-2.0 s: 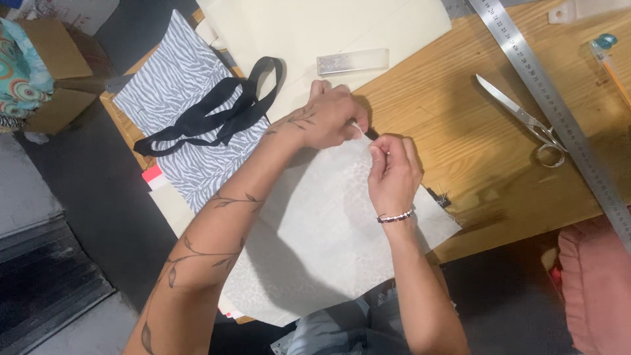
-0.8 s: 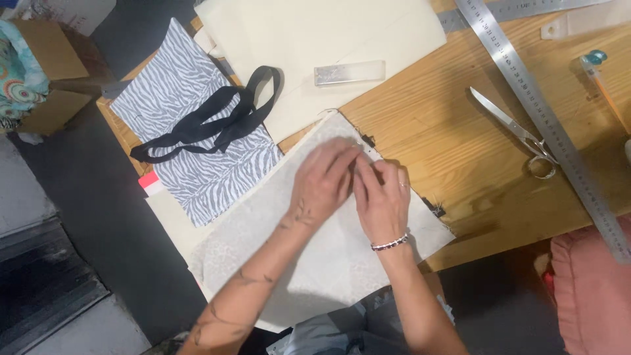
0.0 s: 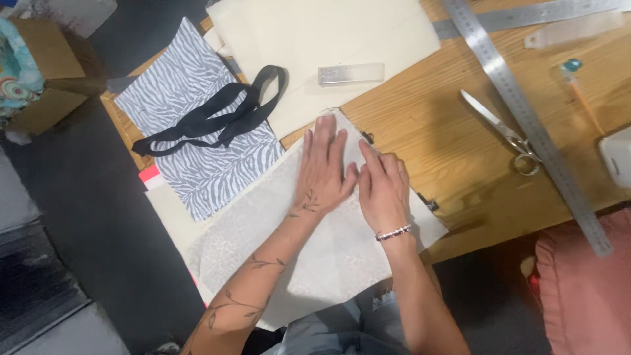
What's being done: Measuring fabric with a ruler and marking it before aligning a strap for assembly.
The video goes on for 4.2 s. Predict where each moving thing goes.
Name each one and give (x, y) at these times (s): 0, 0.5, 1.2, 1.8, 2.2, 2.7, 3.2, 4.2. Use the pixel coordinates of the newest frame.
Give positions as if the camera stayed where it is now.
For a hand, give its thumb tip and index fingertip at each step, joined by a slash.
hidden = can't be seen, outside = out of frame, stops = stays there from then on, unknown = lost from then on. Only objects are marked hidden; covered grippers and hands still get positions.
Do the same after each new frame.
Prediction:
left hand: (355, 164)/(345, 128) (379, 177)/(356, 138) (422, 239)/(409, 208) (409, 231)/(399, 210) (404, 225)/(405, 210) (414, 225)/(418, 211) (417, 221)/(417, 212) (427, 232)/(425, 218)
right hand: (364, 169)/(360, 147) (469, 203)/(470, 193) (433, 208)/(430, 201) (420, 202)/(414, 198) (422, 204)/(424, 194) (439, 191)/(437, 184) (443, 233)/(445, 229) (435, 202)/(429, 194)

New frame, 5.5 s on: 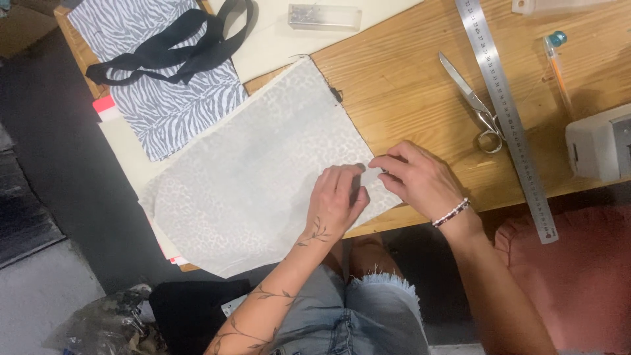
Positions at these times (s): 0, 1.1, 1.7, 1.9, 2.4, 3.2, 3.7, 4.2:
left hand: (363, 186)/(360, 172) (371, 184)/(378, 178) (373, 192)/(377, 177) (367, 190)/(374, 181) (364, 143)/(341, 98) (371, 177)/(375, 153) stops
right hand: (382, 176)/(376, 166) (406, 131)/(404, 117) (383, 102)/(390, 103) (382, 167)/(379, 159) (385, 182)/(383, 181) (394, 182)/(393, 178) (383, 184)/(391, 184) (387, 186)/(387, 188)

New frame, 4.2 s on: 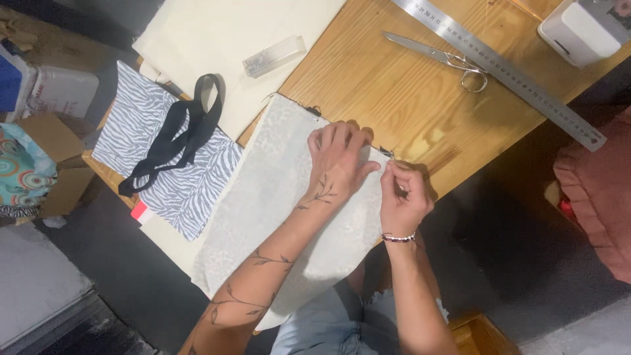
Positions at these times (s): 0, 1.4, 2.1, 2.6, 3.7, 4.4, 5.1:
left hand: (377, 168)/(368, 143) (361, 150)/(359, 142) (357, 152)/(360, 145) (361, 152)/(359, 153) (363, 153)/(358, 148) (377, 167)/(371, 145) (376, 164)/(377, 162)

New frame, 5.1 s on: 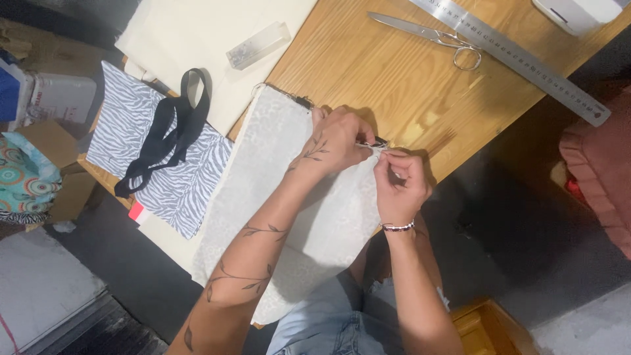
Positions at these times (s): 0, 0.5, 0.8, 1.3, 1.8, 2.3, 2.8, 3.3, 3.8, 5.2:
pale leopard-print fabric panel: (289, 201) (289, 201) (290, 200) (290, 200) (290, 200) (290, 200) (287, 201) (287, 201) (285, 214) (176, 154)
left hand: (367, 152)/(368, 149) (366, 153)/(370, 148) (368, 149)/(371, 148) (371, 147)/(370, 149) (368, 150)/(368, 151) (363, 149)/(367, 147) (352, 137)/(352, 134) (380, 195)/(361, 148) (263, 131)/(241, 119) (43, 251)/(45, 205)
right hand: (384, 155)/(387, 161) (384, 156)/(388, 154) (386, 158)/(386, 153) (391, 158)/(389, 156) (387, 156)/(396, 149) (390, 159)/(399, 153) (381, 169)/(382, 151) (387, 170)/(405, 140) (389, 177)/(420, 150) (366, 148)/(341, 59)

